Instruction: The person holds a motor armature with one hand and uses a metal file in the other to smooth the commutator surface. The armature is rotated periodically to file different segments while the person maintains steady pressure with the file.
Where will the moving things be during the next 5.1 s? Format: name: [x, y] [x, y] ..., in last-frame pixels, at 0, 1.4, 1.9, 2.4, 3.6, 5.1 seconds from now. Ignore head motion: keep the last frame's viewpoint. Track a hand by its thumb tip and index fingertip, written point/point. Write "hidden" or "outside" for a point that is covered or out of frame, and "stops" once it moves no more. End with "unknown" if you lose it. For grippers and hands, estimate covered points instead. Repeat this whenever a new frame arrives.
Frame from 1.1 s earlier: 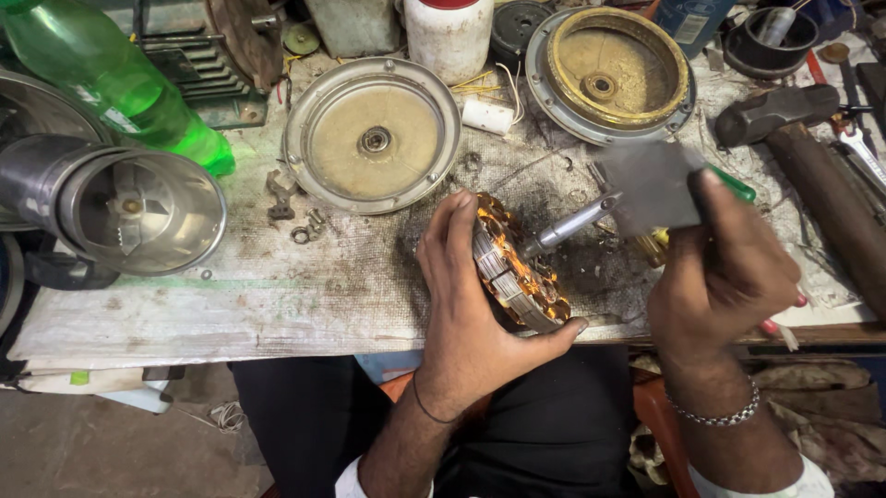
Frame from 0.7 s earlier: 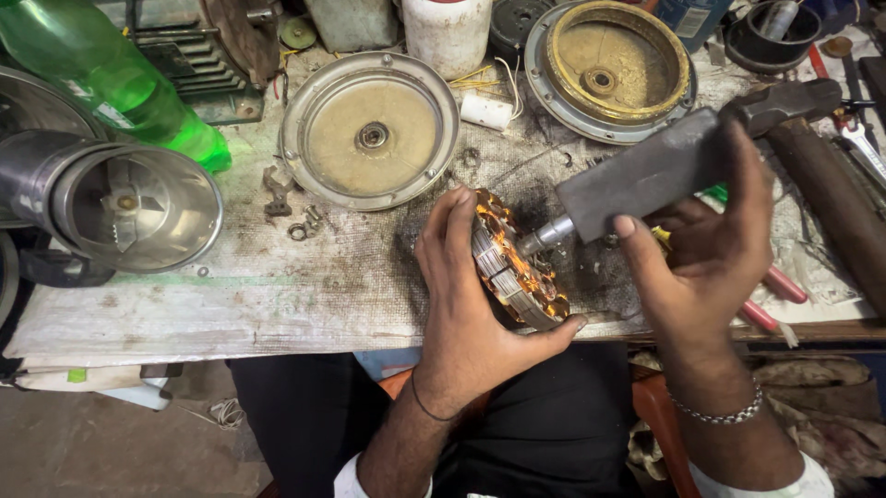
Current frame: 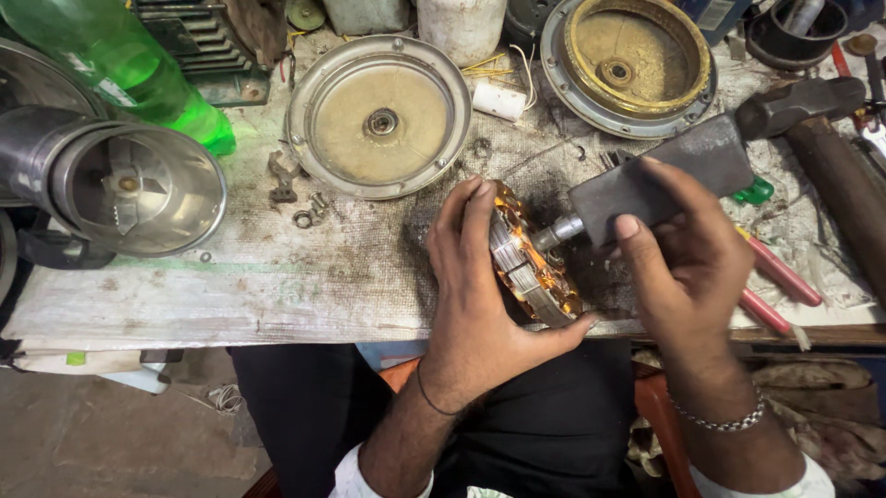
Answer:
flat gray abrasive strip (file): [660, 180] [622, 208] [674, 198] [695, 197] [666, 201] [713, 187]
left hand: [586, 321]/[484, 185] [579, 315]/[488, 194] [588, 312]/[502, 194] [579, 328]/[492, 192] [577, 327]/[515, 202] [587, 331]/[525, 204]
right hand: [624, 218]/[649, 161] [568, 260]/[565, 225] [597, 220]/[595, 183] [619, 213]/[616, 177] [604, 225]/[589, 195] [635, 209]/[622, 182]

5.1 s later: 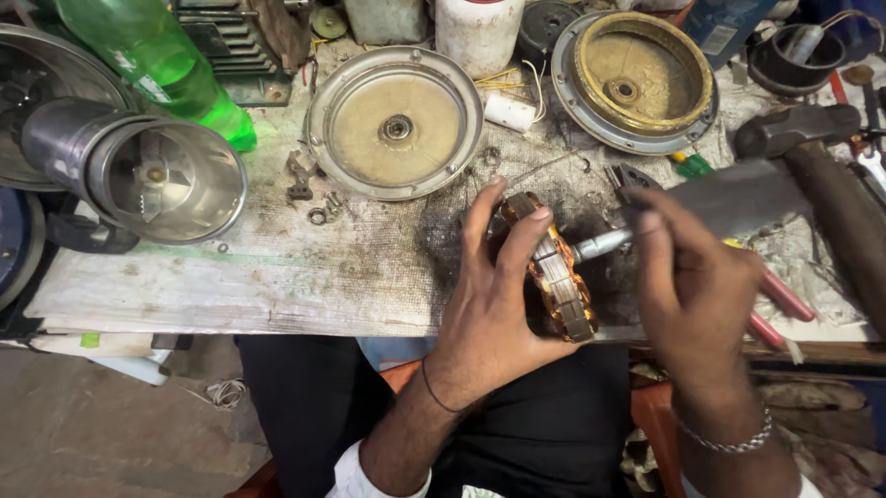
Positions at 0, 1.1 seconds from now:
copper-wound motor armature with shaft: [556, 268] [535, 273]
flat gray abrasive strip (file): [714, 203] [638, 226]
left hand: [593, 335]/[542, 211] [577, 336]/[504, 193]
right hand: [641, 221]/[629, 196] [576, 257]/[566, 226]

